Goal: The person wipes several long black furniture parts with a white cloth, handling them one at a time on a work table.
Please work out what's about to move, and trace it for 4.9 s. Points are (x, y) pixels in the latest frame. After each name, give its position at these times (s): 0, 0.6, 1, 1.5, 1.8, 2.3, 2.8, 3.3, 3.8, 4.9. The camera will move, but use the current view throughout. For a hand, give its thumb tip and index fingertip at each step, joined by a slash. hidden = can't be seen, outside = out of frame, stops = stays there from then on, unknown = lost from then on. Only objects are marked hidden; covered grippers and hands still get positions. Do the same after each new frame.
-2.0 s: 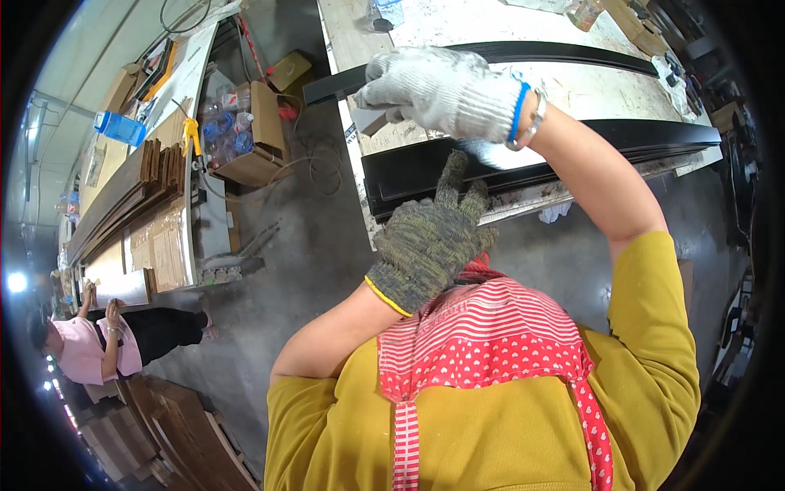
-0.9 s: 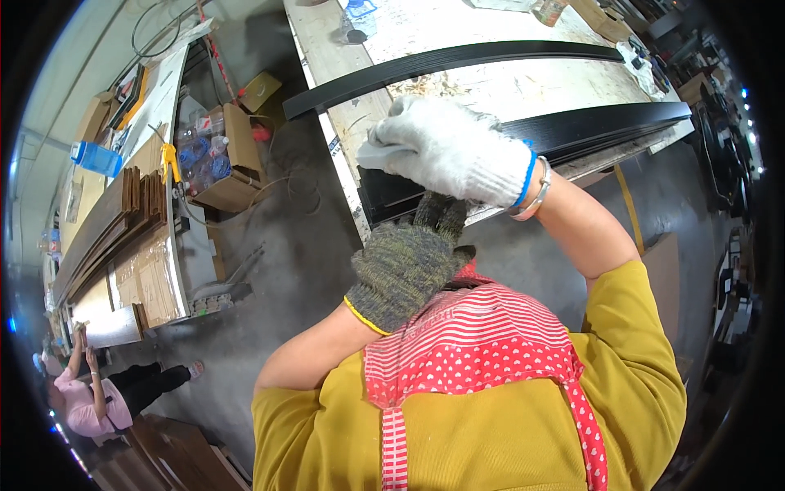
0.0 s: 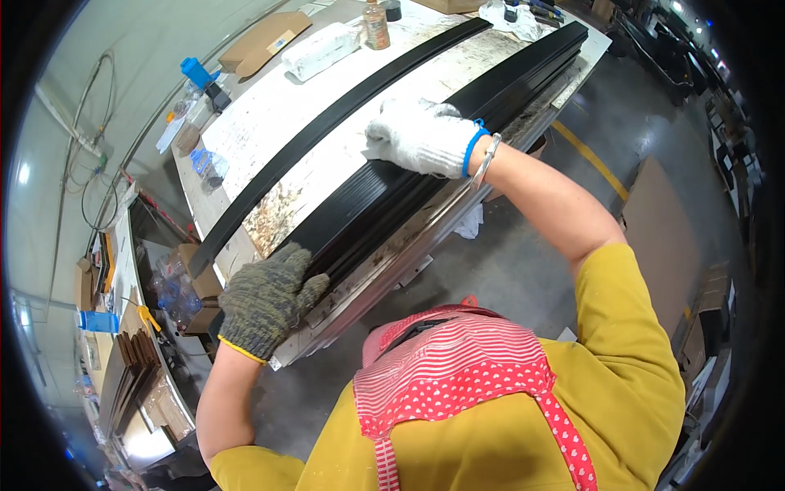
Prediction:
white sanding block: (377, 150) (470, 77) (519, 47) (540, 32) (564, 22) (576, 19) (557, 28) (557, 25) (550, 23) (644, 70)
long wide black board: (390, 174) (433, 133) (460, 122) (470, 100) (474, 96) (467, 105) (446, 134) (399, 178) (452, 139) (505, 90)
white wiping cloth: (521, 27) (521, 27) (521, 27) (521, 27) (521, 27) (521, 27) (521, 27) (521, 27) (521, 27) (539, 39)
left hand: (322, 282)/(305, 259) (437, 150)/(425, 137) (482, 106)/(473, 99) (503, 84)/(491, 85) (509, 87)/(495, 85) (502, 96)/(490, 93) (542, 96)/(535, 76) (515, 106)/(494, 73) (503, 112)/(474, 81) (530, 47)/(541, 44)
right hand: (371, 154)/(380, 142) (468, 80)/(477, 79) (520, 49)/(527, 52) (543, 35)/(547, 36) (564, 24)/(568, 25) (573, 21)/(572, 17) (556, 27)/(546, 20) (568, 26)/(558, 22) (564, 32)/(555, 22) (651, 70)/(644, 70)

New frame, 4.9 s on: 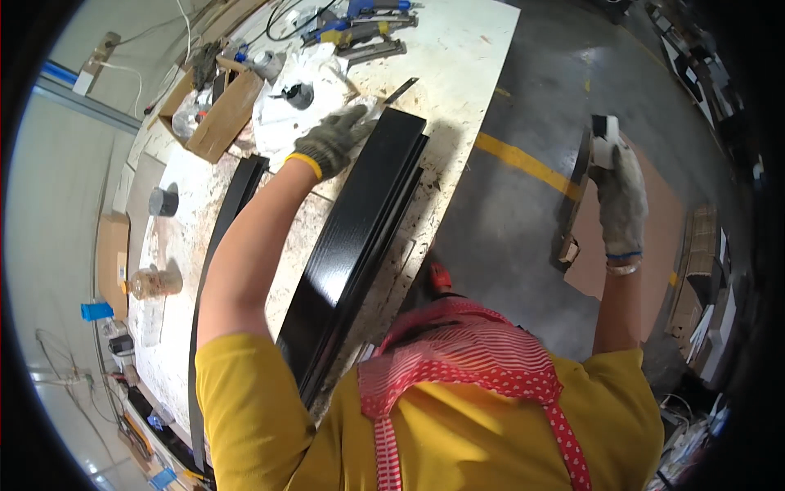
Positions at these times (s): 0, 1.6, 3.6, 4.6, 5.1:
white sanding block: (604, 141) (310, 117) (278, 179) (252, 247) (248, 244)
long wide black board: (307, 319) (269, 421) (276, 413) (276, 404) (271, 413)
white wiping cloth: (361, 113) (259, 426) outside outside outside
left hand: (345, 149)/(365, 123) (295, 425)/(252, 413) outside outside (255, 484)/(246, 482)
right hand: (622, 149)/(604, 135) (342, 133)/(317, 108) (325, 185)/(284, 182) (296, 249)/(254, 255) (277, 253)/(254, 243)

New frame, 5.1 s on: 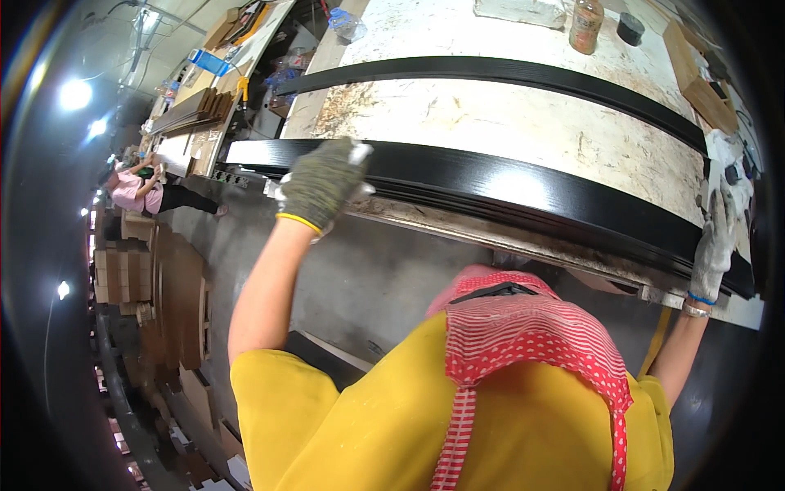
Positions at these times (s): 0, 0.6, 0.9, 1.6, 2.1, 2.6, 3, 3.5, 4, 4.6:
white sanding block: (715, 184) (701, 175) (699, 178) (703, 185) hidden (753, 229) (755, 224) hidden hidden hidden
long wide black board: (466, 172) (502, 179) (531, 184) (552, 189) (631, 215) (638, 221) (639, 218) (708, 251) (707, 253) (626, 214)
white wiping cloth: (343, 178) (334, 198) (319, 196) (317, 195) (425, 217) (429, 223) (435, 215) (595, 239) (718, 219) (664, 150)
left hand: (367, 169)/(355, 152) (357, 159)/(327, 137) (347, 158)/(322, 140) (346, 154)/(316, 137) (498, 187)/(473, 157) (519, 192)/(473, 154) (518, 182)/(476, 144) (685, 250)/(679, 229) unknown
right hand: (715, 211)/(717, 190) (711, 192)/(709, 172) (701, 200)/(704, 180) (713, 209)/(717, 191) unknown

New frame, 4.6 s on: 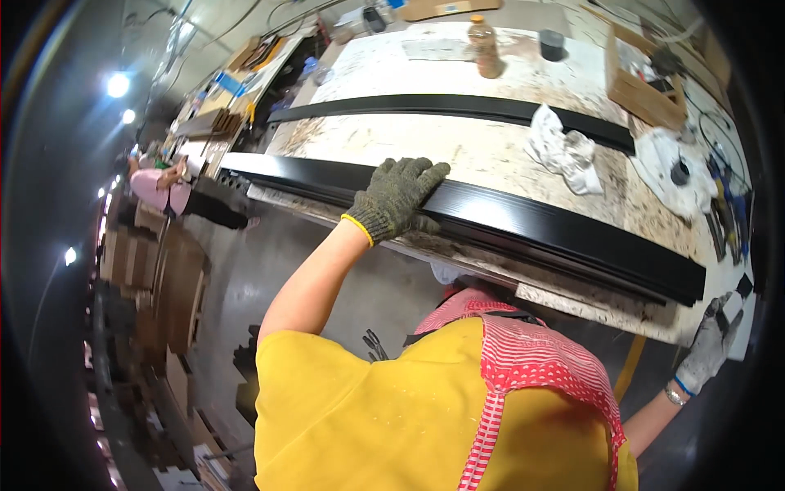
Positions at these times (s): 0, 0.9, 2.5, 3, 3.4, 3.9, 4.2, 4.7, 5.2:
white sanding block: (734, 303) (703, 195) (722, 300) (711, 212) (713, 231) (703, 268) (693, 322) (685, 308) (627, 287)
long wide black board: (435, 196) (389, 184) (473, 209) (479, 200) (553, 227) stops
left hand: (436, 224)/(446, 169) (423, 211)/(425, 191) (407, 217)/(420, 171) (388, 206)/(401, 166) (510, 255)/(530, 188) (513, 243)/(524, 192) (510, 246)/(520, 191) (518, 245)/(524, 190) (526, 245)/(537, 189)
right hand: (717, 306)/(730, 298) (702, 219)/(716, 189) (714, 317)/(727, 304) (712, 224)/(710, 219) (712, 252)/(715, 241) (702, 283)/(712, 259) (694, 334)/(702, 309) (670, 318)/(691, 312) (615, 302)/(640, 294)

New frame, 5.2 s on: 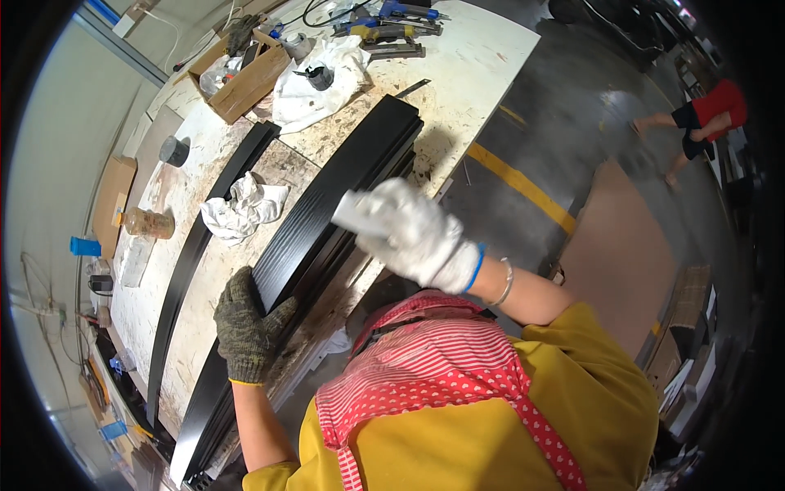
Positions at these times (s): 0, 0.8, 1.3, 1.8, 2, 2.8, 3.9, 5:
white sanding block: (358, 214) (362, 195) (306, 266) (260, 344) (218, 413) (250, 364) (216, 429) (194, 463)
long wide black board: (267, 282) (244, 323) (235, 333) (222, 356) (219, 362) (208, 389) (198, 409) (191, 429)
left hand: (288, 303)/(243, 270) (221, 418)/(192, 392) (222, 408)/(190, 383) (208, 439)/(174, 414) (207, 443)/(177, 420) (206, 439)/(178, 420) (196, 454)/(171, 438) (198, 458)/(172, 441)
right hand: (369, 232)/(371, 200) (347, 227)/(360, 200) (307, 287)/(306, 267) (264, 355)/(260, 341) (232, 417)/(221, 412) (242, 370)/(247, 352) (221, 435)/(215, 426) (202, 466)/(194, 462)

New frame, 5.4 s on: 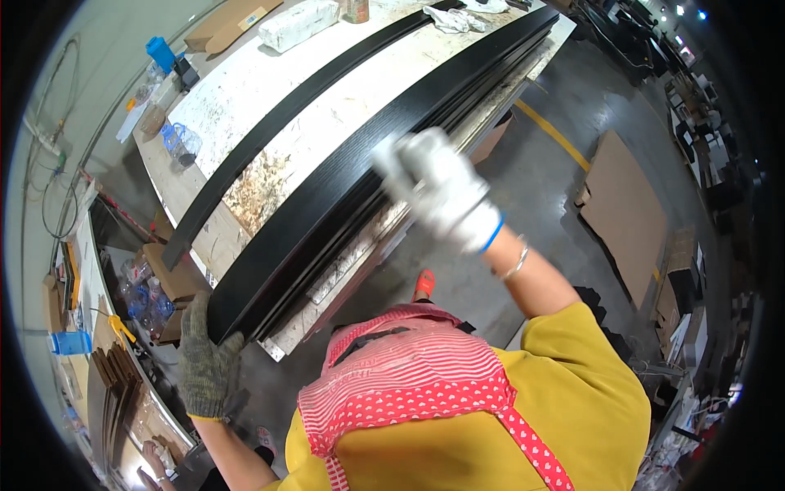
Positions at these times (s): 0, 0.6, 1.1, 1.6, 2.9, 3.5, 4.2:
white sanding block: (390, 160) (251, 315) (227, 325) (215, 341) (199, 326) (177, 279) (233, 361)
long wide black board: (370, 141) (334, 183) (308, 207) (314, 199) (307, 206) (287, 225) (272, 239)
left hand: (240, 340)/(201, 293) (237, 340)/(205, 292) (237, 332)/(210, 289) (242, 323)/(212, 283) (310, 330)/(268, 292) (292, 336)/(265, 315) (199, 316)/(194, 289)
right hand: (398, 174)/(398, 163) (278, 323)/(265, 304) (244, 341)/(223, 328) (243, 348)/(222, 342) (210, 312)/(184, 311) (190, 276)/(186, 279) (251, 369)/(238, 361)

